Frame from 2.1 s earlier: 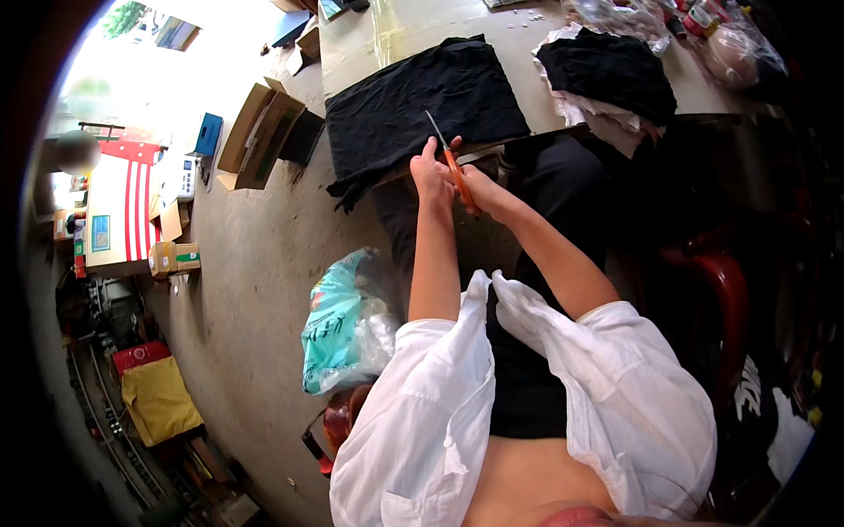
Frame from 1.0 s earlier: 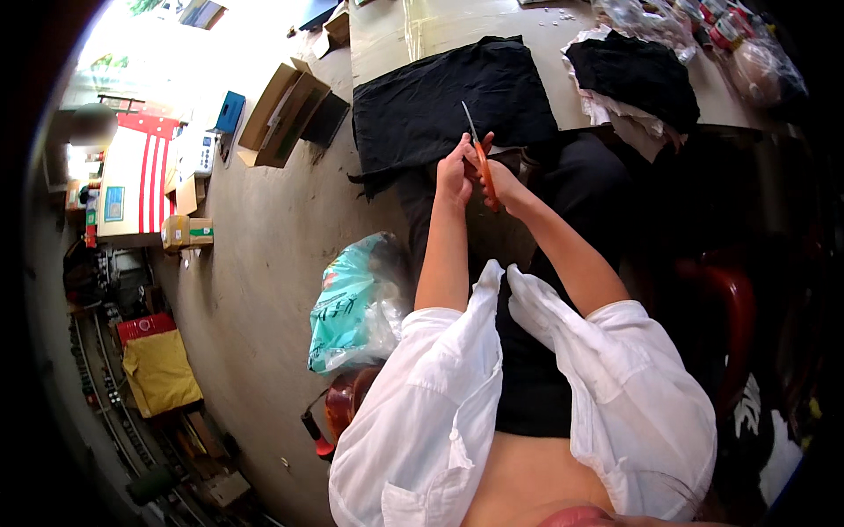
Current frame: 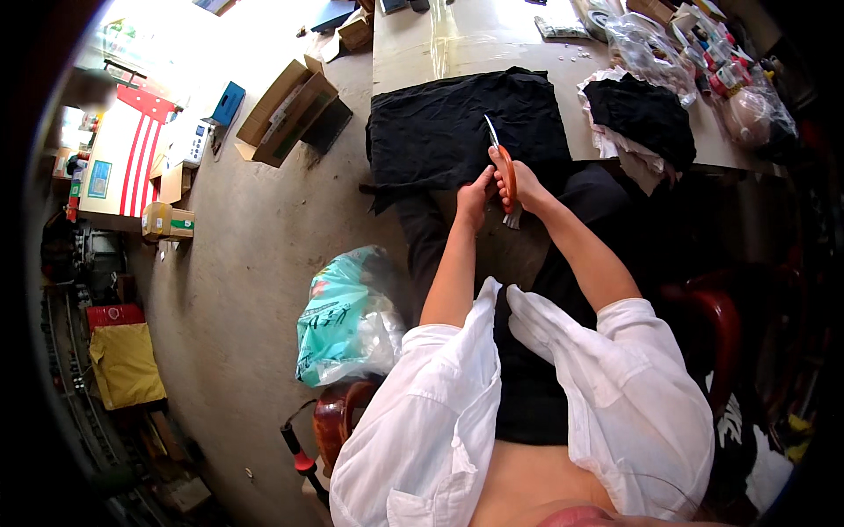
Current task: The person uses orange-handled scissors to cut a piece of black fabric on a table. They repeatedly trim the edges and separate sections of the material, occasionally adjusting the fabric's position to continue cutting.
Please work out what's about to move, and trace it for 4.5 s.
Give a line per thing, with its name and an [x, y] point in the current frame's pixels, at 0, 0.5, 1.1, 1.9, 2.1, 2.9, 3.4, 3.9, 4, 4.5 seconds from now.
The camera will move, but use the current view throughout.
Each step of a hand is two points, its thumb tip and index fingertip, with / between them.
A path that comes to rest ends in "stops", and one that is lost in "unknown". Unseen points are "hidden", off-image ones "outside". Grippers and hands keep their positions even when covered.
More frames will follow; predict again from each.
orange-handled scissors: [504, 161] [504, 140] [501, 149] [499, 142] [496, 140] [506, 137] [503, 137] [517, 143] [514, 147] [501, 128]
large black fabric: [462, 132] [458, 132] [457, 129] [450, 118] [450, 118] [449, 125] stops
left hand: [487, 166]/[496, 169] [493, 172]/[490, 160] [489, 168]/[491, 165] [480, 128]/[473, 115] [479, 128]/[473, 119] [491, 121]/[486, 119] [487, 133]/[484, 130] stops
right hand: [493, 147]/[501, 177] [498, 121]/[504, 156] [490, 134]/[503, 161] [493, 127]/[496, 157] [491, 125]/[495, 154] [501, 127]/[502, 153] [497, 123]/[499, 158] [519, 127]/[508, 161] [516, 133]/[505, 166] [492, 108]/[498, 147]

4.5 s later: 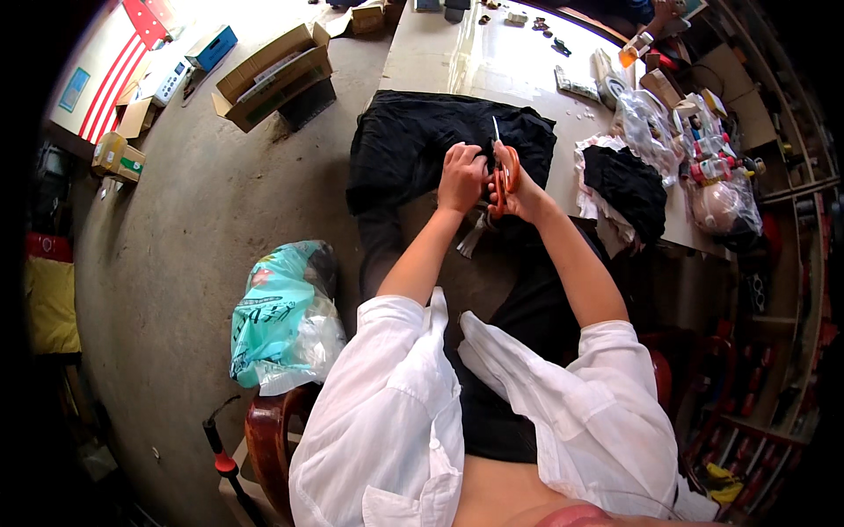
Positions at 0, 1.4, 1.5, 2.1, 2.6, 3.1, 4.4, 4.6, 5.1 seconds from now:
orange-handled scissors: [502, 165] [496, 144] [496, 144] [489, 148] [499, 147] [514, 150] [532, 151] [552, 159] [516, 170]
large black fabric: [442, 141] [439, 143] [439, 142] [431, 143] [429, 139] [424, 141] [407, 138] [416, 137] [410, 141]
left hand: [484, 167]/[483, 159] [476, 167]/[472, 165] [476, 167]/[472, 163] [477, 128]/[474, 126] [483, 128]/[476, 125] [479, 130]/[470, 129] [485, 133]/[476, 130] [489, 147]/[475, 127] [469, 130]/[468, 128]
right hand: [502, 143]/[492, 181] [490, 128]/[491, 160] [491, 129]/[490, 160] [486, 133]/[480, 166] [496, 127]/[488, 165] [515, 130]/[506, 166] [529, 180]/[550, 164] [546, 176]/[566, 167] [522, 155]/[512, 189]

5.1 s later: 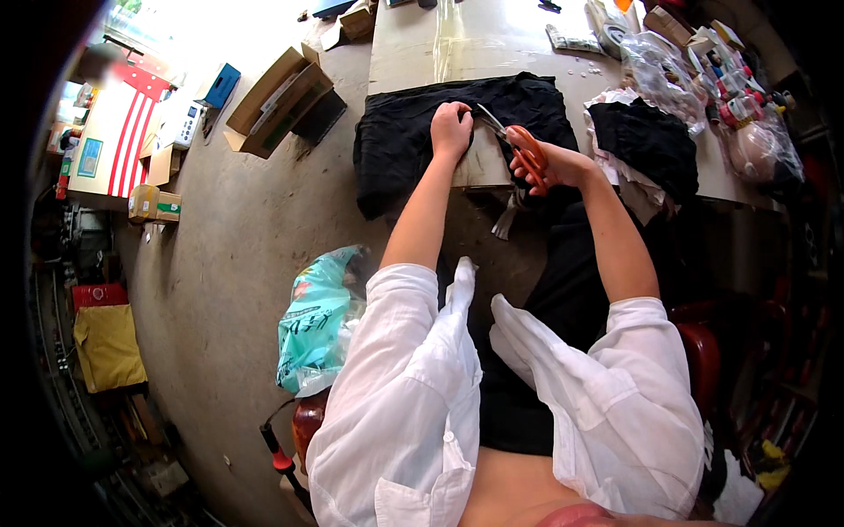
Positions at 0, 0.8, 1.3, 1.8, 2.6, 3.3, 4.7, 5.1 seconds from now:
orange-handled scissors: [516, 148] [485, 119] [492, 112] [492, 114] [495, 109] [493, 104] [524, 120] [511, 111]
large black fabric: [411, 138] [415, 128] [416, 127] [404, 133] [387, 137] [395, 132] [429, 122] [435, 116]
left hand: [468, 113]/[467, 111] [476, 118]/[470, 114] [485, 115]/[468, 107] [484, 102]/[475, 107] [483, 108]/[482, 105] [483, 111]/[484, 104] [444, 79]/[443, 83] [447, 79]/[451, 78]
right hand: [515, 131]/[519, 167] [481, 100]/[485, 134] [484, 91]/[491, 130] [480, 100]/[495, 132] [485, 110]/[507, 131] [478, 92]/[502, 128] [512, 105]/[528, 142] [500, 96]/[511, 134]

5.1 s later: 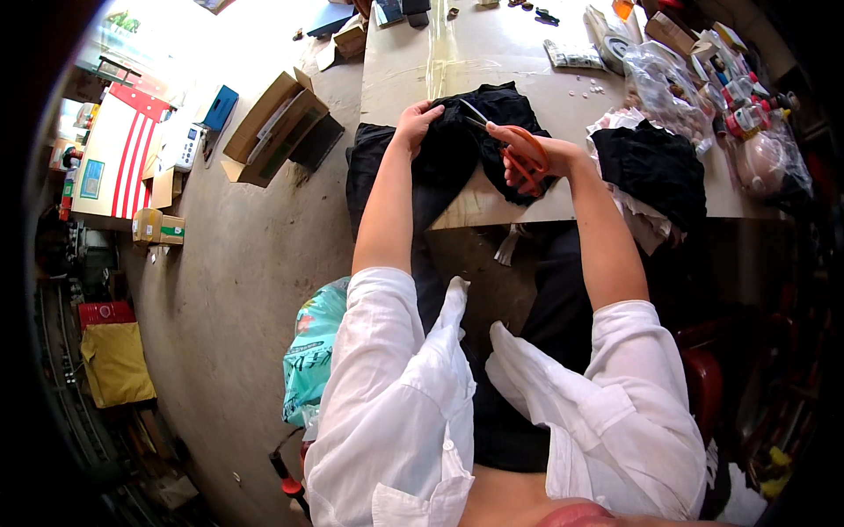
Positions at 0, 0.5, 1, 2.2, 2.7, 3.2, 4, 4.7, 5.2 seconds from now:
orange-handled scissors: [509, 144] [487, 129] [481, 125] [506, 101] [606, 93] [634, 101] [714, 131] [656, 98] [625, 92]
large black fabric: [425, 165] [422, 161] [396, 162] [405, 160] [447, 164] stops
smaller black fabric piece: [514, 132] [514, 132] [514, 132] [514, 132] [509, 146] [556, 90] [707, 165] stops
left hand: [442, 107]/[447, 105] [450, 104]/[458, 109] [433, 83]/[453, 75] [448, 78]/[465, 97] [477, 109]/[457, 104] [492, 37]/[493, 40] [636, 110]/[619, 94] [672, 118]/[673, 97] [648, 130]/[639, 129]
right hand: [496, 128]/[510, 167] [473, 117]/[486, 149] [472, 107]/[480, 149] [485, 86]/[489, 111] [594, 67]/[578, 86] [628, 75]/[608, 90] [703, 113]/[671, 135] [633, 99]/[640, 121] [621, 110]/[635, 116]

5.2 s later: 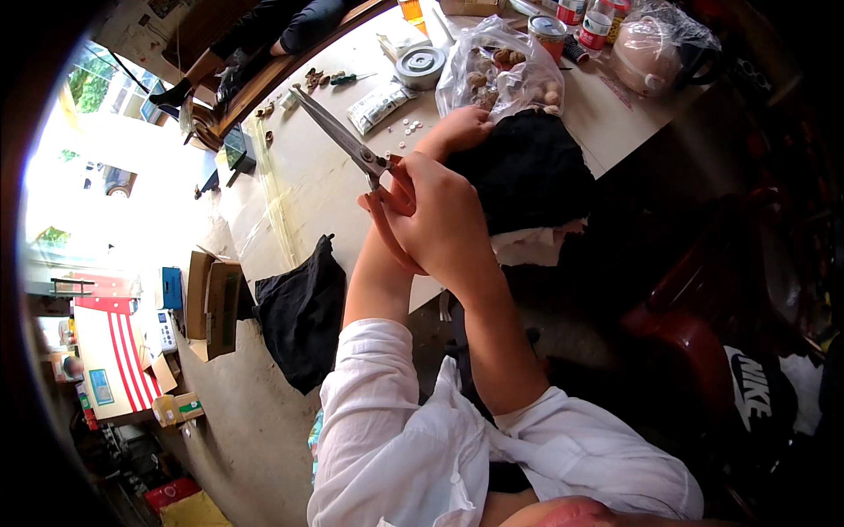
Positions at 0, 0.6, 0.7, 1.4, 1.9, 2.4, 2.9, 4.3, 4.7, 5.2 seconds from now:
orange-handled scissors: [369, 169] [358, 180] [346, 191] [352, 186] [357, 184] [352, 185] [349, 188] [323, 265] [326, 271] [391, 201]
large black fabric: [302, 316] [302, 316] [302, 316] [302, 316] [302, 316] [302, 316] [302, 316] [288, 337] [298, 327] [322, 302]
clear plastic bag of walnuts: [501, 72] [501, 62] [482, 67] [503, 71] [500, 66] [497, 71] [492, 74] [473, 91] stops
left hand: [493, 125]/[486, 128] [527, 104]/[513, 88] [529, 114]/[529, 110] [538, 119]/[543, 115] [523, 106]/[522, 104] [487, 122]/[476, 112] [474, 114]/[443, 92] [340, 336]/[315, 334] [357, 326]/[349, 315] [342, 314]/[314, 301]
right hand: [372, 197]/[401, 180] [357, 205]/[384, 185] [351, 213]/[378, 191] [360, 204]/[380, 187] [363, 209]/[385, 190] [353, 205]/[384, 188] [355, 212]/[378, 193] [317, 282]/[346, 272] [335, 285]/[351, 278] [383, 217]/[408, 211]

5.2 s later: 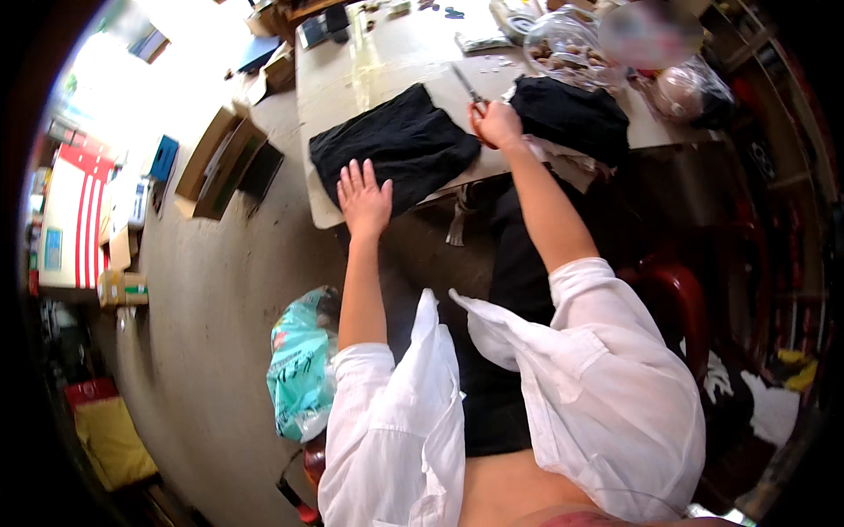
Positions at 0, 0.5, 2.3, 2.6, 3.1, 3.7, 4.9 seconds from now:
orange-handled scissors: [477, 101] [438, 131] [411, 146] [455, 140] [456, 223] [445, 270] [447, 263]
large black fabric: [393, 149] [391, 149] [387, 155] [387, 155] [390, 157] [385, 166] [386, 168]
left hand: [387, 182]/[365, 161] [383, 172]/[356, 148] [474, 134]/[465, 125] [372, 217]/[349, 212] [368, 206]/[365, 204] [378, 195]/[379, 193] [387, 201]/[382, 201]
right hand: [468, 109]/[483, 117] [432, 144]/[446, 147] [431, 175]/[439, 167] [456, 154]/[469, 149] [445, 230]/[451, 235] [434, 286]/[442, 282] [438, 271]/[438, 278]

